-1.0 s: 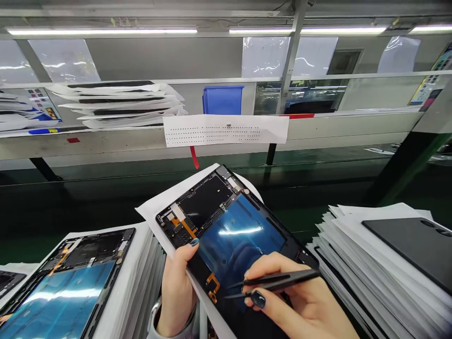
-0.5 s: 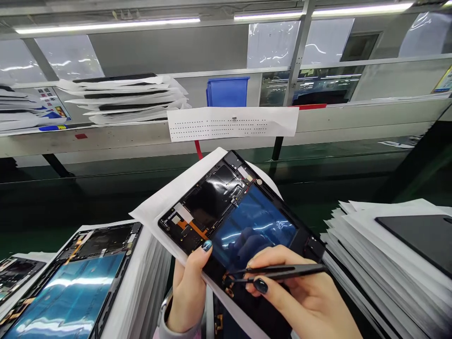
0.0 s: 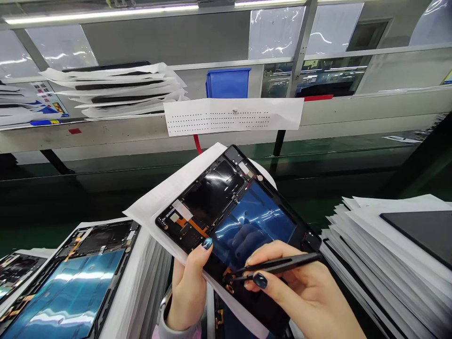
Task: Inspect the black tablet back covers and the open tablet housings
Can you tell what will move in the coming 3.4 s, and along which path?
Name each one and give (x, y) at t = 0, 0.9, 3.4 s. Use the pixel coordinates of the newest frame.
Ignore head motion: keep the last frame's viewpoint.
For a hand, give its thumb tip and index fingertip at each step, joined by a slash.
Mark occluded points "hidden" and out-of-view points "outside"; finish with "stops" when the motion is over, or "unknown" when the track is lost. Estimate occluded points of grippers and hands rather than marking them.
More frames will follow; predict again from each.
black tablet housing with blue film: (237, 231) (235, 229) (249, 279)
white protective sheet: (159, 202) (157, 204) (310, 256)
left hand: (195, 239)/(193, 242) (205, 232)/(199, 227) (213, 240)/(218, 238)
right hand: (248, 268)/(247, 271) (250, 266)/(249, 273) (375, 313)/(294, 291)

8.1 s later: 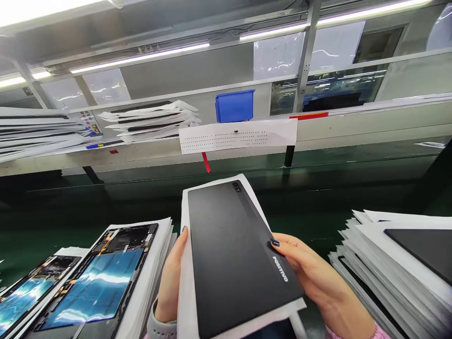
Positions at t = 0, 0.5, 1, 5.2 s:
black tablet housing with blue film: (234, 256) (233, 248) (230, 250) (209, 230)
white protective sheet: (230, 268) (232, 306) (235, 311) (192, 257)
left hand: (192, 231)/(212, 226) (199, 238)/(206, 238) (203, 237)/(208, 233) (191, 230)/(197, 226)
right hand: (268, 243)/(259, 247) (261, 242)/(258, 249) (254, 233)/(245, 226) unknown

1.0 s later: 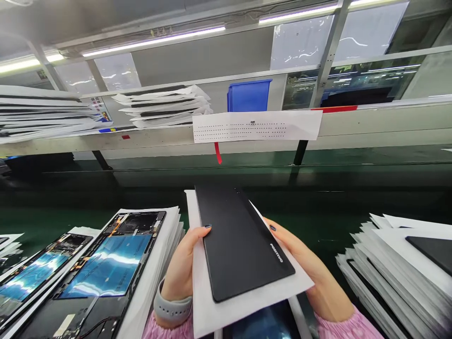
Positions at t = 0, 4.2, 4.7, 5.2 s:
black tablet housing with blue film: (239, 242) (220, 222) (223, 229) (226, 236)
white protective sheet: (244, 301) (201, 246) (215, 239) (205, 275)
left hand: (212, 228)/(218, 224) (201, 220)/(207, 216) (199, 212)/(212, 213) (206, 218)/(211, 218)

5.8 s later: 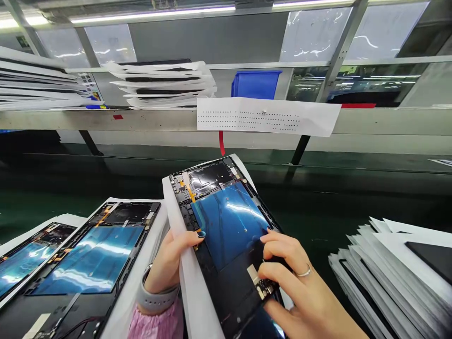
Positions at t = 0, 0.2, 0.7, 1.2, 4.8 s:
black tablet housing with blue film: (227, 235) (227, 238) (230, 241) (234, 245) (257, 251)
white protective sheet: (194, 278) (191, 279) (189, 282) (182, 251) (251, 238)
left hand: (205, 231)/(203, 223) (204, 229)/(202, 221) (205, 231)/(200, 234) unknown
right hand: (272, 275)/(259, 283) (272, 278)/(258, 288) (286, 273)/(281, 263) (282, 250)/(288, 265) (306, 253)/(288, 244)

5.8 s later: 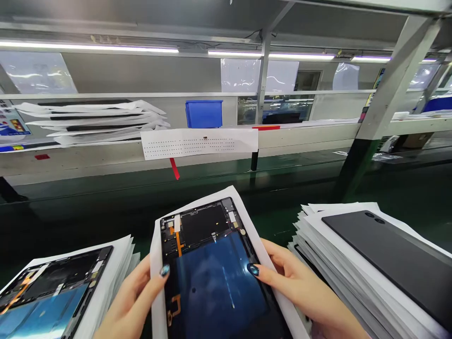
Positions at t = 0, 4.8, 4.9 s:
black tablet back cover: (392, 259) (236, 250) (220, 260)
white protective sheet: (357, 259) (179, 268) (165, 291)
left hand: (166, 262)/(177, 251) (156, 242)/(191, 236) (137, 247)/(174, 234)

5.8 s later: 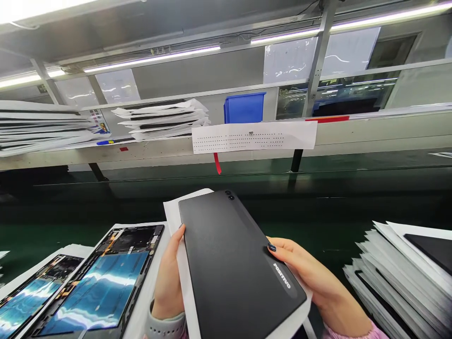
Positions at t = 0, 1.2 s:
white protective sheet: (187, 273) (263, 326)
left hand: (189, 229)/(202, 222) (204, 239)/(218, 236)
right hand: (264, 246)/(255, 253) (281, 229)/(281, 256)

